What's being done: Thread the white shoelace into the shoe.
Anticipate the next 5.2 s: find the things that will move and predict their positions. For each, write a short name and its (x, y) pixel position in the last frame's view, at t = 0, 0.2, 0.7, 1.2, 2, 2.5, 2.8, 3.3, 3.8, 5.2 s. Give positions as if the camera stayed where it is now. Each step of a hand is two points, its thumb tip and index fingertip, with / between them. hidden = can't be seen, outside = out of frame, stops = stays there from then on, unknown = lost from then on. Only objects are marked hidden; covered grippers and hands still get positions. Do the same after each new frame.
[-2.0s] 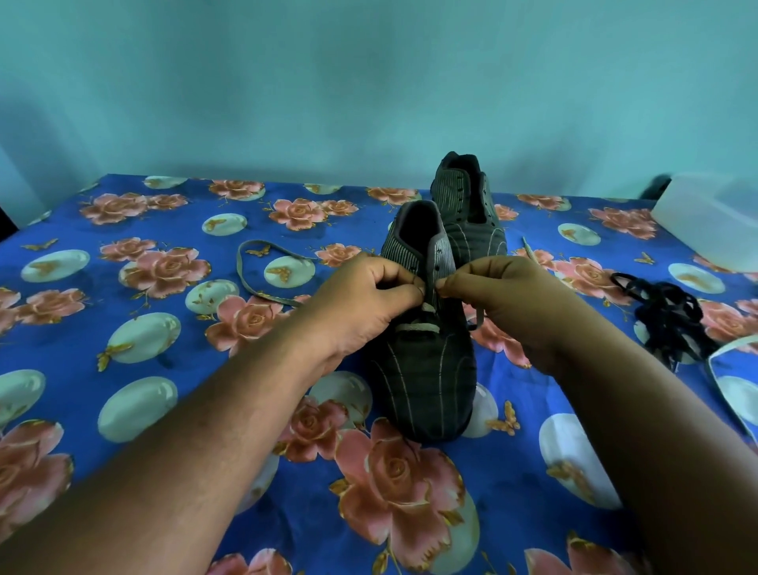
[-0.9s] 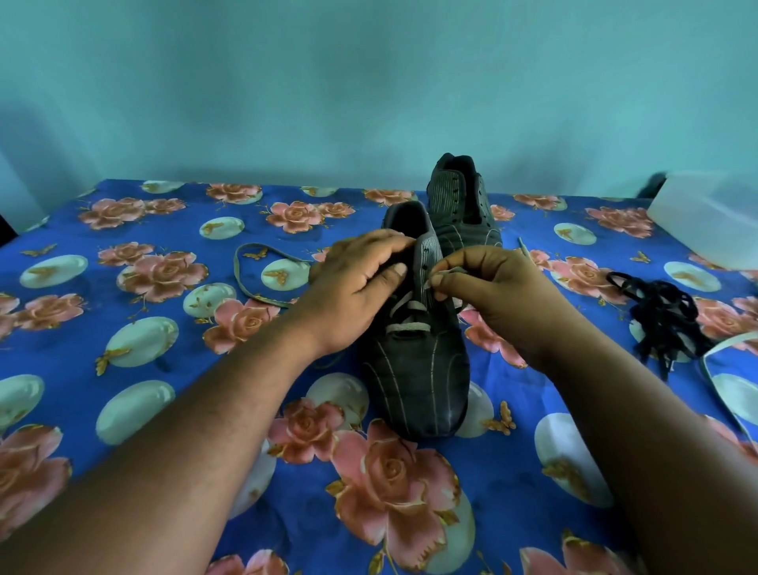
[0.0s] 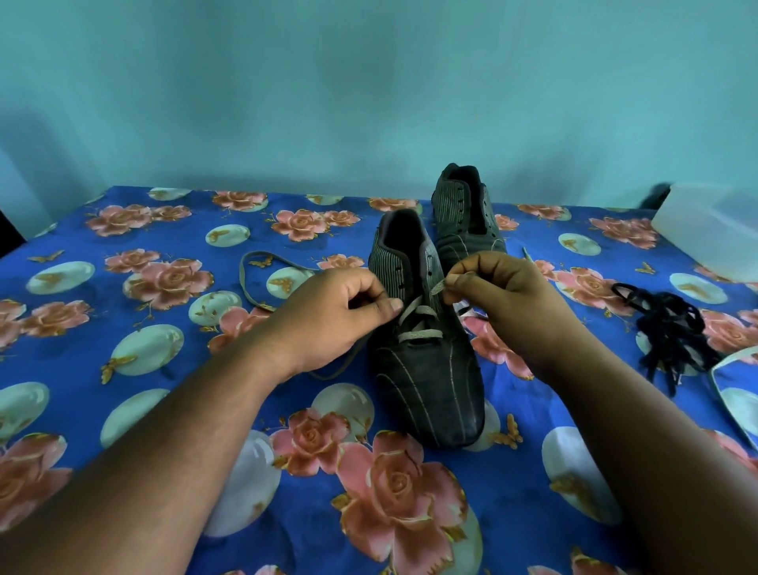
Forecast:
black sneaker with pale stitching: (420, 336) (421, 334) (417, 332) (417, 329) (414, 329) (416, 331) (416, 331) (419, 331) (434, 343) (434, 349)
left hand: (400, 301)/(386, 317) (393, 287)/(376, 303) (389, 285)/(385, 311) (379, 295)/(372, 298) (328, 291)/(334, 295) (407, 271)/(378, 255) (412, 278)/(391, 253) (420, 294)/(373, 215) (416, 298)/(399, 263) (421, 300)/(394, 254)
right hand: (453, 280)/(449, 290) (457, 276)/(451, 286) (449, 280)/(450, 292) (456, 283)/(458, 292) (479, 300)/(482, 305) (529, 269)/(540, 261) (519, 283)/(529, 273) (522, 260)/(523, 267) (445, 263)/(433, 261) (420, 301)/(417, 299)

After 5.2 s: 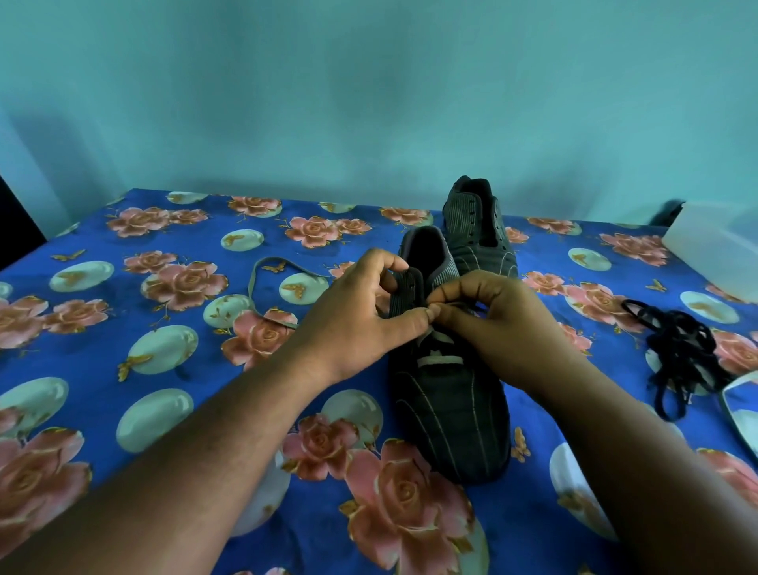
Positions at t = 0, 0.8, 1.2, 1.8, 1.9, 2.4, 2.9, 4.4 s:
white shoelace: (437, 336) (438, 328) (431, 322) (442, 327) (441, 327) (426, 322) stops
left hand: (433, 311)/(407, 264) (402, 299)/(399, 305) (346, 261)/(350, 271) (409, 301)/(396, 307) (402, 300)/(391, 308) (340, 248)/(324, 256) (372, 277)/(369, 285) (385, 287)/(399, 296)
right hand: (432, 311)/(429, 310) (460, 273)/(441, 250) (456, 290)/(446, 261) (460, 287)/(446, 252) (463, 285)/(446, 256) (457, 292)/(449, 260) (459, 295)/(451, 260) (444, 312)/(453, 289)

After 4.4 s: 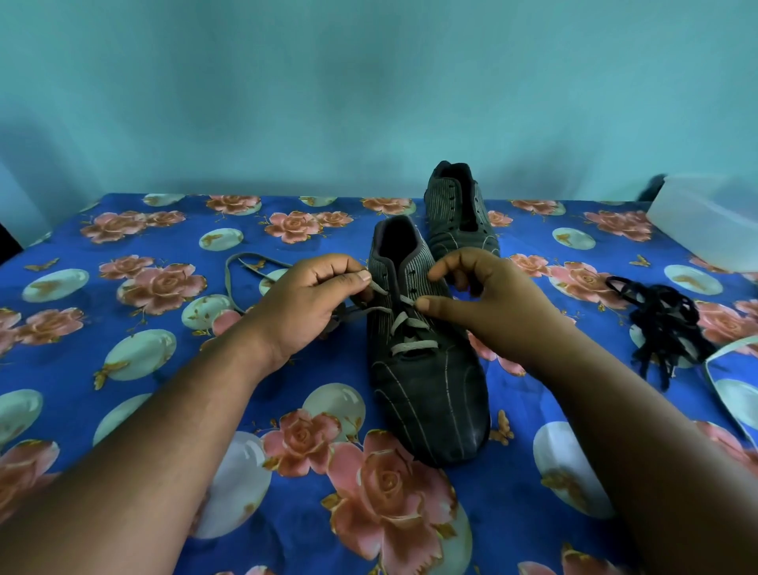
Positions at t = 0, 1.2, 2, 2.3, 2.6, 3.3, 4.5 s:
white shoelace: (404, 315) (411, 323) (408, 320) (403, 318) (400, 318) (400, 317) (430, 275)
left hand: (362, 278)/(377, 286) (399, 284)/(402, 272) (379, 282)/(377, 296) (370, 275)/(357, 280) (356, 264)/(347, 272) (376, 302)/(342, 328) (419, 305)/(410, 312)
right hand: (422, 300)/(431, 276) (423, 302)/(436, 268) (420, 305)/(418, 290) (426, 303)/(416, 273) (437, 295)/(431, 250) (435, 275)/(432, 247) (540, 183)/(530, 204)

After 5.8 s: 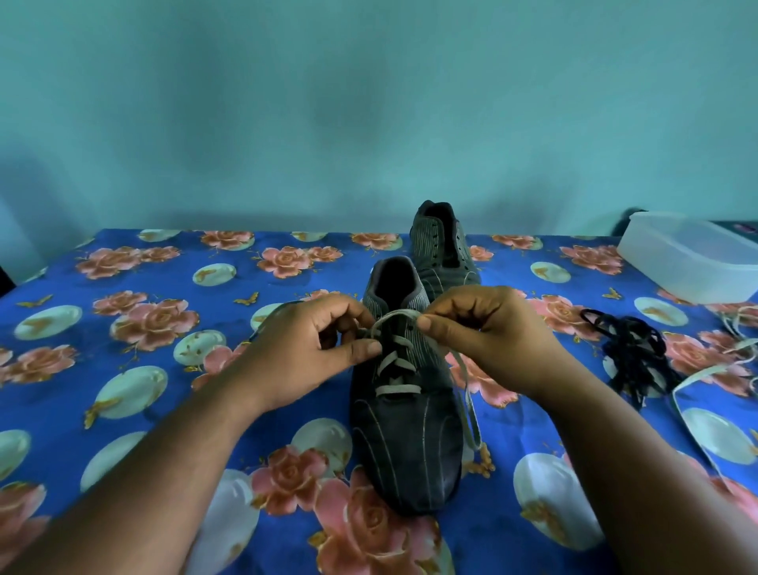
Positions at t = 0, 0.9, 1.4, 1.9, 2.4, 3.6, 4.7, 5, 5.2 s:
white shoelace: (403, 344) (406, 382) (406, 394) (405, 388) (408, 387) (410, 385) (408, 358) (399, 353) (396, 355)
left hand: (383, 346)/(374, 328) (397, 342)/(401, 331) (399, 322)/(403, 308) (397, 319)/(400, 317) (397, 318)/(394, 312) (399, 333)/(406, 328) (369, 320)/(391, 290) (374, 319)/(376, 304) (378, 334)/(368, 343)
right hand: (422, 319)/(433, 335) (410, 309)/(405, 327) (411, 317)/(413, 312) (424, 298)/(410, 294) (434, 309)/(416, 299) (433, 312)/(426, 299) (526, 277)/(520, 278) (509, 270)/(521, 268) (428, 331)/(433, 326)

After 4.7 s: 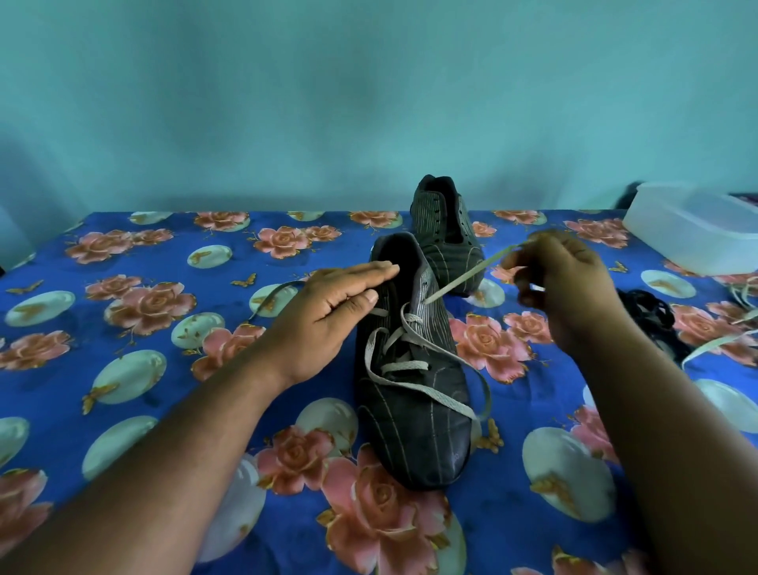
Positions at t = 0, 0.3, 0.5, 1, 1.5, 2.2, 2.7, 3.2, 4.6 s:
white shoelace: (412, 336) (403, 331) (400, 333) (409, 317) stops
left hand: (372, 296)/(394, 265) (377, 295)/(378, 280) (381, 311)/(371, 320) (378, 315)/(369, 325) (381, 312)/(374, 323) (387, 312)/(371, 326) (390, 319)/(370, 325) (366, 308)/(359, 322) (371, 289)/(387, 259)
right hand: (533, 249)/(527, 250) (516, 242)/(528, 240) (433, 307)/(438, 302) (535, 247)/(538, 257) (447, 294)/(452, 295) (439, 303)/(440, 297) (442, 292)/(443, 299) (449, 294)/(456, 307) (498, 296)/(497, 294)

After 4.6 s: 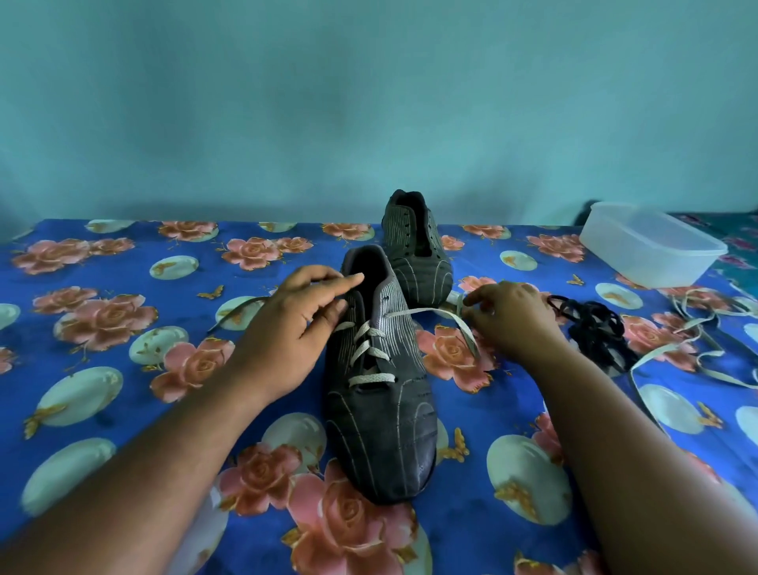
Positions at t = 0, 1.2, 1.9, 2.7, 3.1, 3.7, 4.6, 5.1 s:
black sneaker with pale stitching: (377, 376) (379, 378) (397, 386) stops
white shoelace: (377, 333) (372, 339) (381, 350) (382, 349) (381, 348) (381, 348) (380, 343) (372, 338)
left hand: (341, 302)/(357, 272) (344, 309)/(352, 287) (349, 318)/(361, 293) (356, 320)/(361, 291) (355, 320)/(354, 289) (354, 317)/(354, 318) (349, 320)/(345, 325) (331, 292)/(336, 314)
right hand: (465, 307)/(464, 306) (409, 280)/(397, 277) (379, 307)/(372, 305) (372, 318)/(369, 313) (369, 320)/(365, 310) (380, 319)/(375, 282) (388, 327)/(380, 283) (388, 328)/(380, 283)

